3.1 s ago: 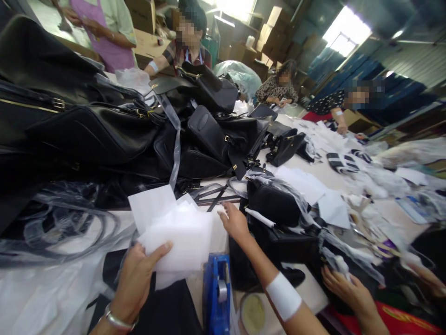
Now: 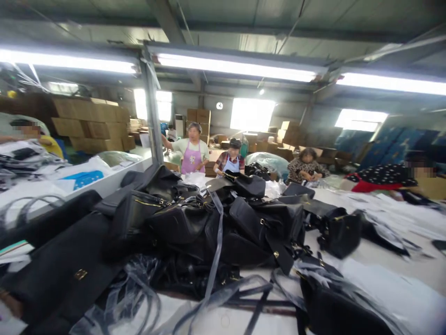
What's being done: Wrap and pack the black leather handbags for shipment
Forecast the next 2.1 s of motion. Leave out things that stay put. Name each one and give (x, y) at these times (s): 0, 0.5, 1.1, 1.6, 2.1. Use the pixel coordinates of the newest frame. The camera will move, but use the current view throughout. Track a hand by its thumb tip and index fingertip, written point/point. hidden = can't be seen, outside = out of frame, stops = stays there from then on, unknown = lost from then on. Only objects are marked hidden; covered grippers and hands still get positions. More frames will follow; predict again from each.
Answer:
left hand: (219, 303)/(217, 284) (138, 327)/(141, 300) outside unknown

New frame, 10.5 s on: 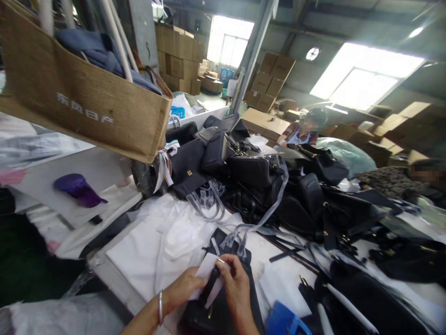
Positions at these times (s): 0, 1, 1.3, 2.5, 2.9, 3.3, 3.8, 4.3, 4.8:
small white wrapping sheet: (208, 274) (211, 273) (209, 278) (213, 274) (214, 275) (214, 275) (214, 283) (212, 273) (217, 277)
left hand: (209, 283)/(218, 278) (212, 283)/(208, 292) (213, 282)/(220, 282) (216, 284)/(223, 278) (217, 287)/(219, 291) (218, 287)/(221, 289) (217, 277)/(224, 269) (216, 269)/(225, 276) (220, 279)/(223, 291)

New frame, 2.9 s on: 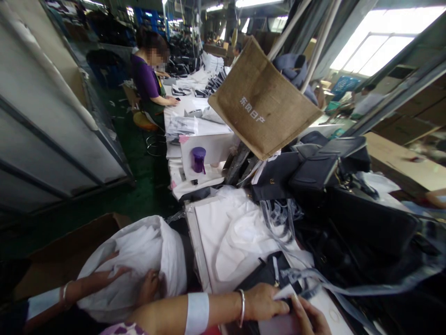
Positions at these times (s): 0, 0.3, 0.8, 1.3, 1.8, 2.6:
small white wrapping sheet: (284, 298) (283, 298) (285, 306) (288, 295) (292, 304) (304, 324)
left hand: (287, 313)/(287, 319) (287, 313)/(288, 318) (294, 304)/(298, 303) (296, 295)/(299, 310) (297, 309)/(296, 325) (310, 329)/(306, 322)

